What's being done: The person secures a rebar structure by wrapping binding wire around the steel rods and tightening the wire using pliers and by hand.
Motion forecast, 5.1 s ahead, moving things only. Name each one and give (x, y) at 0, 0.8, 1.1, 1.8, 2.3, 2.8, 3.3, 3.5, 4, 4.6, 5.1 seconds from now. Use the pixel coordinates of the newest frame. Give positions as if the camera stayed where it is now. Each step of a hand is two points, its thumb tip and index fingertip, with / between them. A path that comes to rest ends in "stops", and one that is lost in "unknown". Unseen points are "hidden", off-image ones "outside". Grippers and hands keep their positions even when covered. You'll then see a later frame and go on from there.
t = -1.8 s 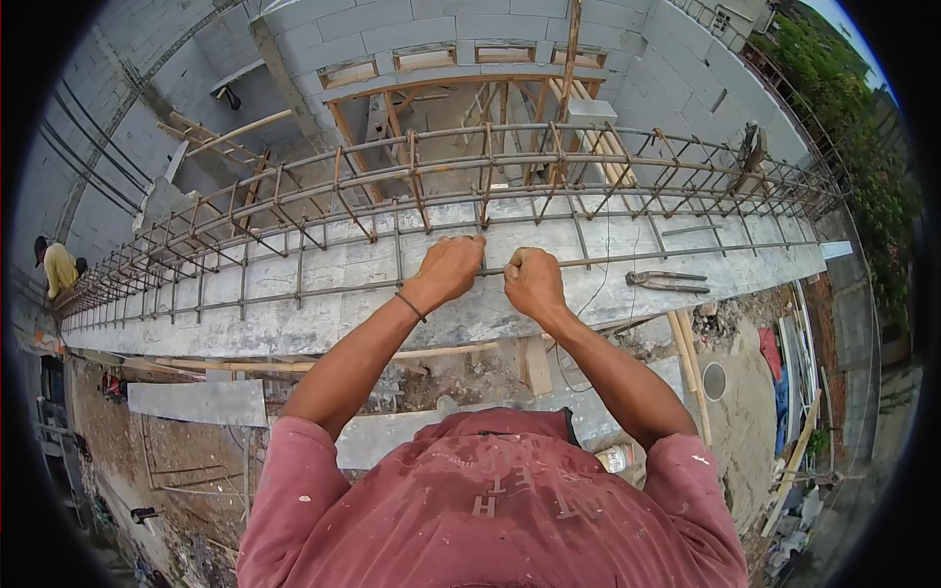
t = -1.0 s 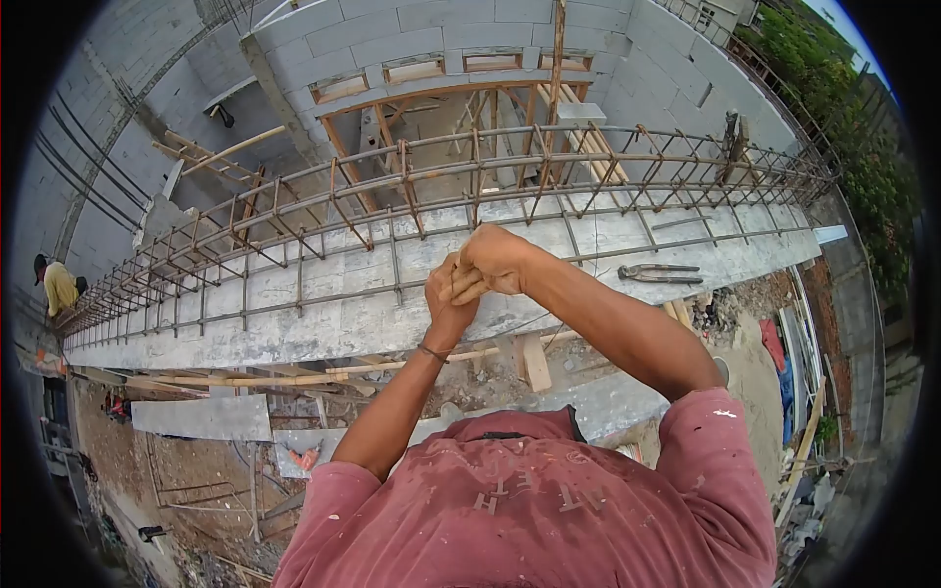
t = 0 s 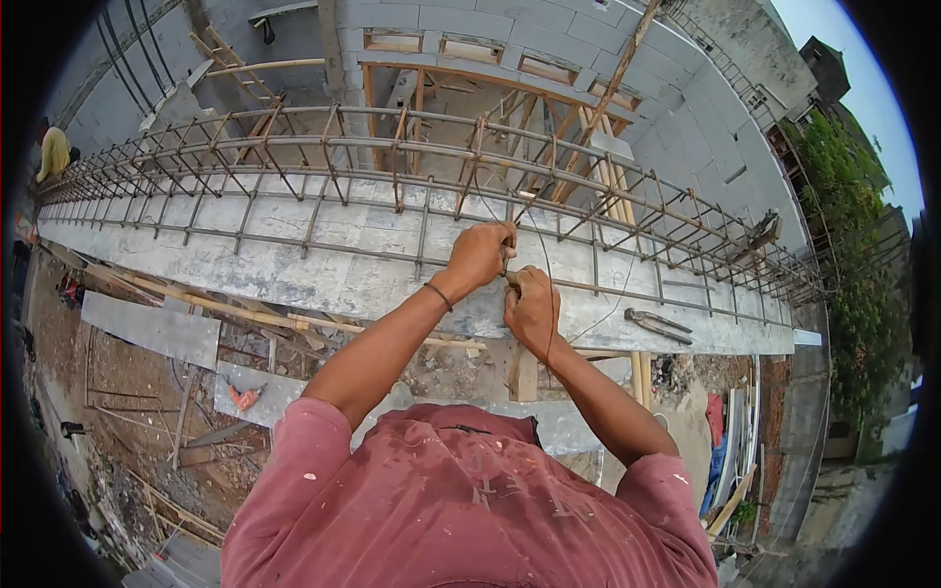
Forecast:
steel pliers (tie-wire nippers): (656, 325) (656, 325) (656, 325) (651, 321) (685, 309) (534, 282) (575, 240) (551, 249) (534, 264) (530, 261) (536, 271)
length of thin binding wire: (550, 287) (630, 290) (625, 340) (607, 310) (583, 320) (581, 321) (604, 324) (612, 325) (601, 313) (581, 308) (576, 307)
left hand: (505, 249)/(505, 244) (467, 249)/(468, 236) (451, 311)/(456, 302) (519, 299)/(542, 296) (498, 326)/(529, 316) (538, 291)/(545, 287) (559, 284)/(566, 274) (557, 286)/(565, 277) (553, 278)/(561, 270) (553, 274)/(561, 266) (542, 281)/(551, 272)
right hand: (514, 288)/(513, 284) (495, 281)/(496, 272) (507, 268)/(512, 247) (671, 332)/(670, 307) (684, 328)/(691, 330) (577, 271)/(587, 264) (601, 240)/(616, 239) (599, 242)/(597, 242) (574, 258)/(575, 243) (568, 258)/(568, 242) (570, 275)/(584, 272)

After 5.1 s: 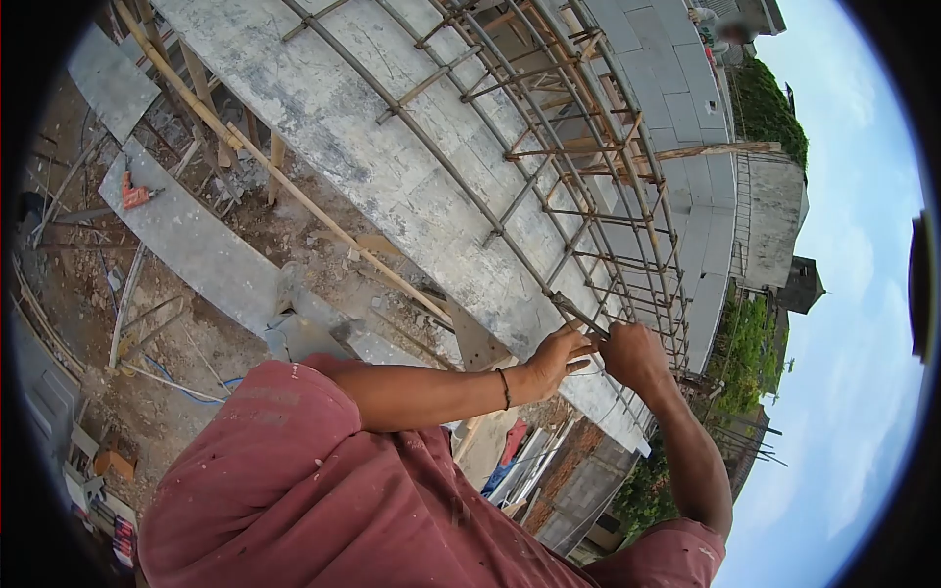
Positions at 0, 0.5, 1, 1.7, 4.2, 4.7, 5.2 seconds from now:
steel pliers (tie-wire nippers): (584, 319) (589, 324) (594, 319) (601, 327) hidden hidden hidden
left hand: (588, 335)/(595, 330) (589, 289)/(608, 296) (593, 282)/(599, 300) (602, 288)/(603, 310) unknown
right hand: (610, 346)/(618, 349) (599, 369)/(608, 362) (621, 352)/(634, 336) (621, 372)/(635, 330) unknown

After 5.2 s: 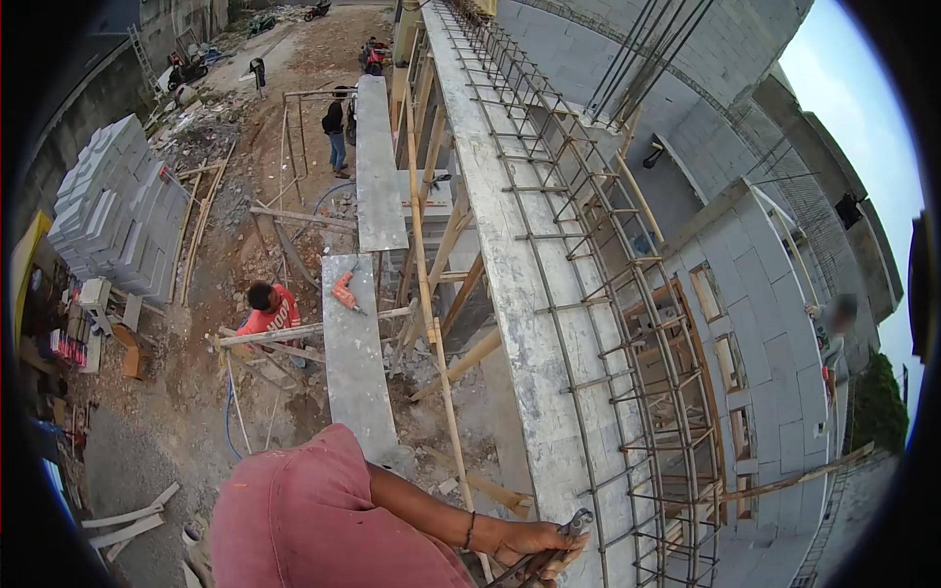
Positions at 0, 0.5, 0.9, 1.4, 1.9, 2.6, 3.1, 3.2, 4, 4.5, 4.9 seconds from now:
steel pliers (tie-wire nippers): hidden (550, 466) (540, 409) (506, 406) (485, 415) (480, 431) (472, 428) (475, 423) (473, 426) (479, 425) (484, 428)
length of thin binding wire: hidden (509, 509) (513, 464) (568, 456) (540, 459) (506, 462) (496, 466) (496, 466) (499, 467) (504, 466) (513, 463)

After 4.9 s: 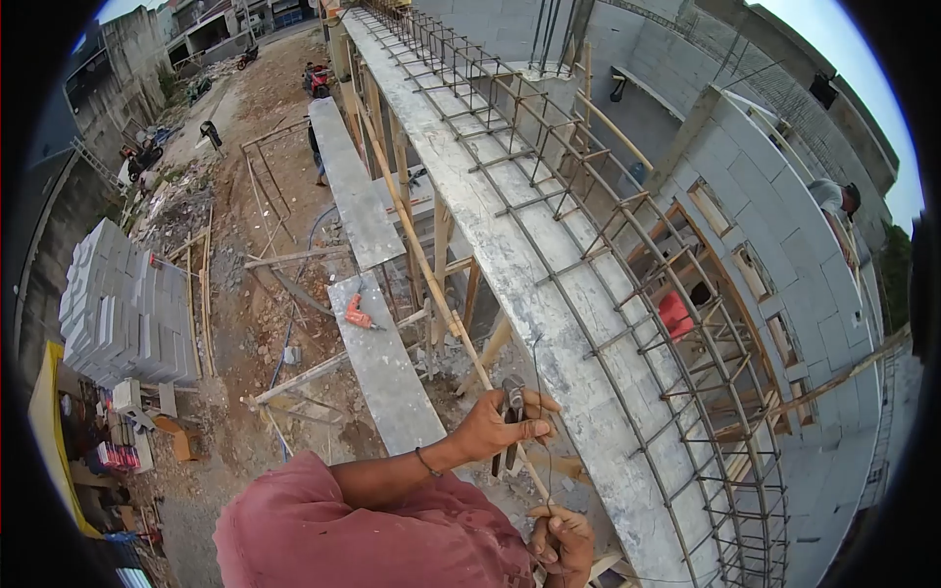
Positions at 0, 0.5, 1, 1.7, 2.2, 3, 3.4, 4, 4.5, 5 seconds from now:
steel pliers (tie-wire nippers): (509, 422) (592, 449) (618, 549) outside outside outside stops
length of thin binding wire: (548, 448) (626, 533) (632, 579) outside hidden outside outside outside outside outside
left hand: (548, 429)/(555, 412) (631, 453)/(627, 437) (643, 568)/(643, 558) outside (731, 586)/(730, 585) outside/(706, 581) (692, 582)/(705, 550) (693, 533)/(702, 504) (697, 562)/(705, 555) (692, 547)/(694, 541)
right hand: (557, 517)/(540, 518) (568, 562)/(560, 540) outside outside unknown

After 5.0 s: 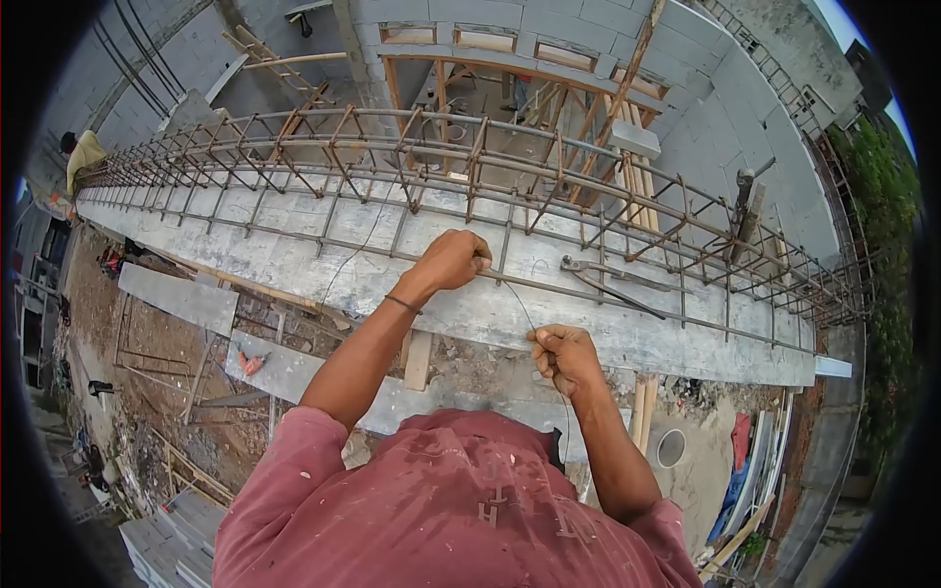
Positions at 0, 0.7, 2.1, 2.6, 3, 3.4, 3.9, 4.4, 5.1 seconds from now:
length of thin binding wire: (529, 323) (529, 313) (503, 335) (575, 315) (599, 325) (587, 326) (570, 342) (554, 338) (563, 346)
left hand: (483, 263)/(485, 257) (481, 260)/(476, 260) (488, 266)/(488, 251) (502, 266)/(509, 255) (514, 270)/(523, 261) (494, 253)/(499, 229) (442, 318)/(444, 300) (491, 322)/(510, 315) (537, 300)/(547, 291)
right hand: (540, 331)/(531, 337) (542, 326)/(533, 334) (503, 272)/(503, 269) (502, 298)/(502, 293) (509, 302)/(514, 294) (497, 293)/(500, 285) (501, 283)/(505, 270) (546, 382)/(528, 358) (624, 308)/(640, 291)

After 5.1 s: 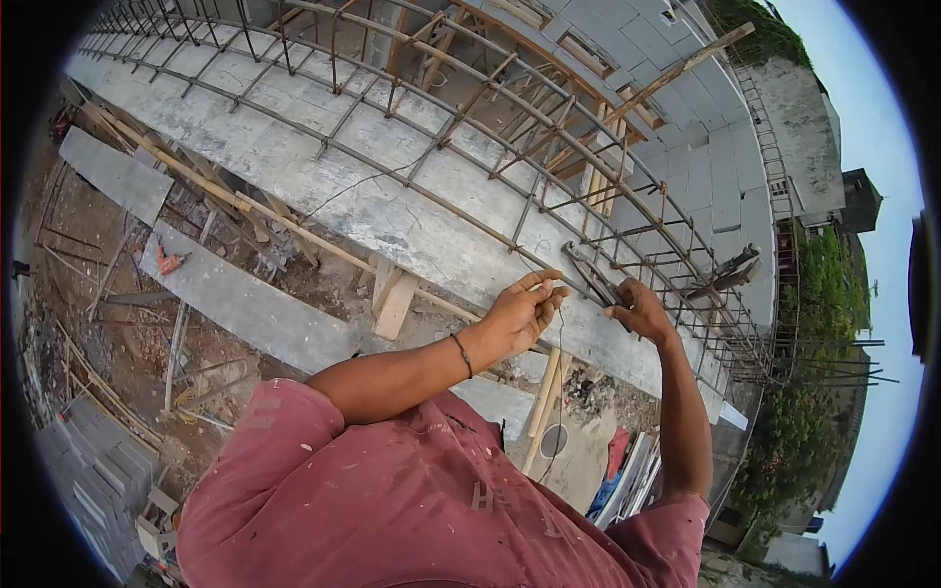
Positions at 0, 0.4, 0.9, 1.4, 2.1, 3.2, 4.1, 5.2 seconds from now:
steel pliers (tie-wire nippers): (594, 276) (589, 278) (582, 258) (551, 258) (558, 264) (544, 250) (555, 261) (560, 352)
length of thin binding wire: (560, 331) (567, 324) (579, 321) (586, 320) (588, 327) hidden (649, 306) hidden
left hand: (549, 281)/(557, 275) (549, 278)/(556, 270) (556, 275)/(564, 269) (559, 273)/(563, 268) (553, 259)/(571, 257) (555, 217)/(551, 238) (554, 224)/(557, 235) (553, 353)/(563, 334)
right hand: (607, 309)/(623, 299) (614, 304)/(618, 285) (636, 286)/(627, 277) (615, 278)/(611, 276) (587, 292)/(610, 288) (595, 253)/(598, 232) (586, 269)/(604, 277) (504, 384)/(520, 374)

